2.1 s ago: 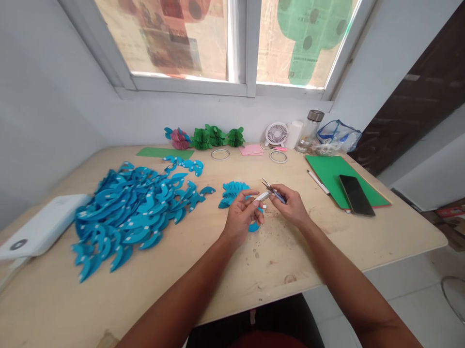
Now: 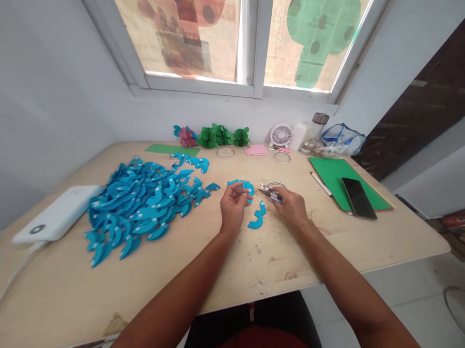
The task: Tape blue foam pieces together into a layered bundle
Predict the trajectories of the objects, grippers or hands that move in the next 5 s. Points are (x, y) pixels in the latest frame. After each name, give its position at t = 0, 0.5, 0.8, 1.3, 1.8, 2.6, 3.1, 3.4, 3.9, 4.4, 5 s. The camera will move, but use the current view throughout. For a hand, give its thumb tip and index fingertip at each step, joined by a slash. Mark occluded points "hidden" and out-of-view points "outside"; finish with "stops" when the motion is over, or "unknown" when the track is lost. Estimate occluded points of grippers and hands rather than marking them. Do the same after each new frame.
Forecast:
joined blue foam crescents: (258, 217) (258, 217) (258, 217) (258, 217) (261, 215) (260, 204) (258, 200) (260, 200) stops
left hand: (250, 194)/(243, 185) (259, 199)/(254, 189) (261, 200)/(255, 189) (261, 202)/(258, 191) (255, 214)/(256, 211) (259, 202)/(254, 203) (258, 198)/(252, 200) (259, 198)/(253, 199) (260, 197)/(253, 199) (261, 197)/(254, 199) (265, 201)/(255, 197)
right hand: (273, 200)/(269, 191) (265, 199)/(265, 200) (265, 200)/(264, 202) (265, 203)/(269, 206) (268, 196)/(272, 200) (265, 199)/(269, 202) stops

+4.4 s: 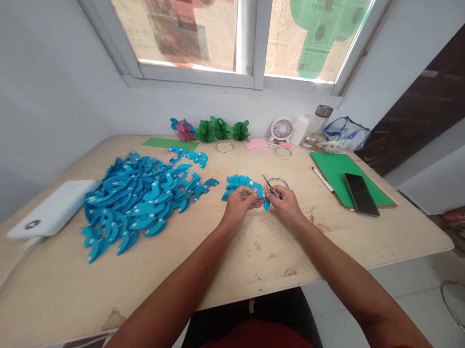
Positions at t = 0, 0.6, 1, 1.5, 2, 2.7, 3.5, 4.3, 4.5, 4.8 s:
small thread snips: (272, 188) (272, 188) (272, 188) (271, 189) (270, 189) (275, 186) (269, 192) (265, 196) (265, 196) (272, 189)
joined blue foam crescents: (261, 194) (261, 193) (262, 193) (261, 193) (261, 194) (262, 186) (251, 173) (253, 178) stops
left hand: (261, 193)/(253, 195) (265, 197)/(255, 193) (264, 197)/(255, 194) (264, 195)/(255, 194) (261, 195)/(253, 192) (265, 199)/(263, 199) (253, 190)/(253, 187) (255, 191)/(255, 193) stops

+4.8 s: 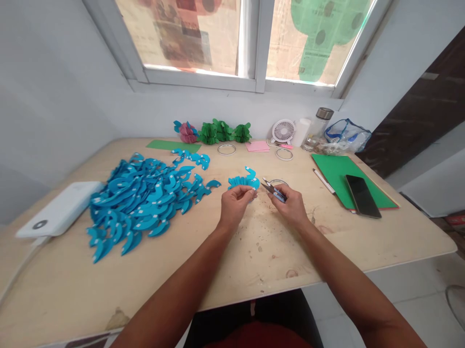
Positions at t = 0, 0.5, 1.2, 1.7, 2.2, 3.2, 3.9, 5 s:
joined blue foam crescents: (253, 179) (261, 175) (264, 175) (265, 174) (257, 180) (268, 180) stops
left hand: (255, 191)/(255, 192) (259, 196)/(260, 196) (264, 198)/(263, 194) (264, 198)/(263, 191) (260, 195)/(255, 188) (266, 197)/(267, 198) (266, 197)/(268, 197) (263, 199)/(264, 199)
right hand: (270, 197)/(270, 194) (268, 192)/(271, 200) (269, 192)/(270, 200) (268, 194)/(273, 199) (271, 191)/(273, 197) (267, 197)/(267, 201) (267, 196)/(267, 199) (265, 200)/(263, 201)

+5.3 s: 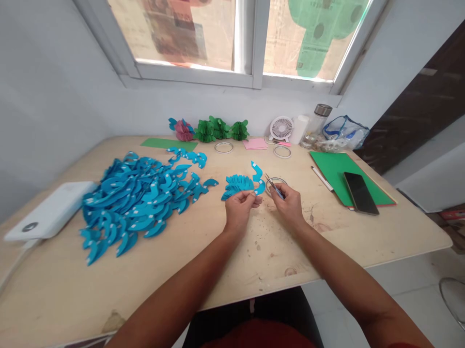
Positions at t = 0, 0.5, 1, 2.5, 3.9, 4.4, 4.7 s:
small thread snips: (275, 188) (275, 188) (273, 189) (266, 195) stops
joined blue foam crescents: (259, 179) (264, 179) (264, 183) (254, 188) (250, 202) stops
right hand: (271, 190)/(268, 193) (268, 191)/(271, 198) (265, 192)/(273, 202) (260, 199)/(266, 206) (260, 201)/(265, 200) (260, 203)/(263, 202) (260, 201)/(266, 206)

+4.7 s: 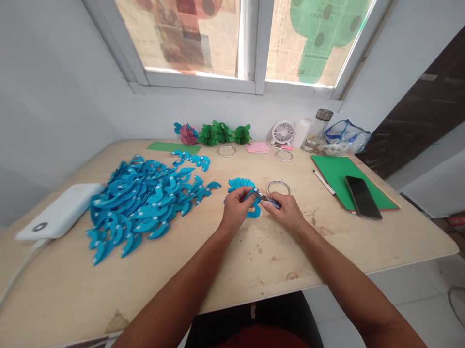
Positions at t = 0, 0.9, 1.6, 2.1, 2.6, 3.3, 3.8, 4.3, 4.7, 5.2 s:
small thread snips: (266, 198) (267, 198) (270, 203) (269, 204) (267, 205) (272, 193) (279, 189) (282, 186) (271, 192) (270, 195)
joined blue foam crescents: (254, 204) (254, 206) (255, 209) (254, 209) (255, 217) (255, 214) (263, 205) (267, 203) (254, 194) (256, 198)
left hand: (259, 194)/(257, 193) (262, 197)/(260, 197) (264, 199)/(263, 200) (260, 198)/(261, 200) (257, 197)/(257, 202) (262, 196)/(262, 196) (267, 201)/(265, 191) (262, 201)/(271, 199) (252, 198)/(256, 190) (257, 194)/(261, 196)
right hand: (263, 204)/(268, 209) (269, 198)/(267, 214) (272, 197)/(270, 218) (269, 200)/(269, 218) (267, 202)/(267, 220) (266, 201)/(267, 206) (270, 194)/(274, 200) (275, 190)/(276, 197) (267, 200)/(269, 198) (267, 202)/(268, 198)

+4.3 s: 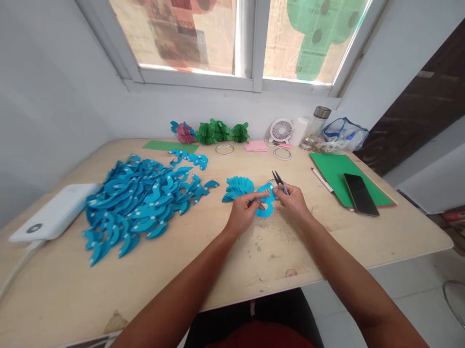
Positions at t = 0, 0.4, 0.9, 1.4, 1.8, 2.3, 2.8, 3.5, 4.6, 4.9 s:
small thread snips: (280, 184) (269, 191) (268, 193) (267, 195) (266, 196) (267, 195) (266, 196) (266, 194) (270, 213) (270, 213)
joined blue foam crescents: (265, 201) (252, 193) (255, 197) (257, 200) (256, 200) (258, 202) (258, 202) (260, 200) (249, 189) (249, 189)
left hand: (260, 200)/(269, 198) (250, 196)/(255, 188) (255, 192)/(259, 194) (256, 194)/(259, 197) (255, 193)/(257, 197) (257, 196)/(258, 201) (257, 195)/(258, 200) (259, 195)/(261, 194) (250, 192)/(250, 183) (250, 191)/(249, 183)
right hand: (273, 188)/(275, 195) (265, 199)/(267, 196) (265, 200)/(266, 196) (266, 201)/(266, 198) (266, 204)/(262, 196) (266, 198)/(264, 196) (268, 196)/(269, 199) (268, 195)/(269, 178) (266, 210)/(257, 200) (266, 210)/(256, 198)

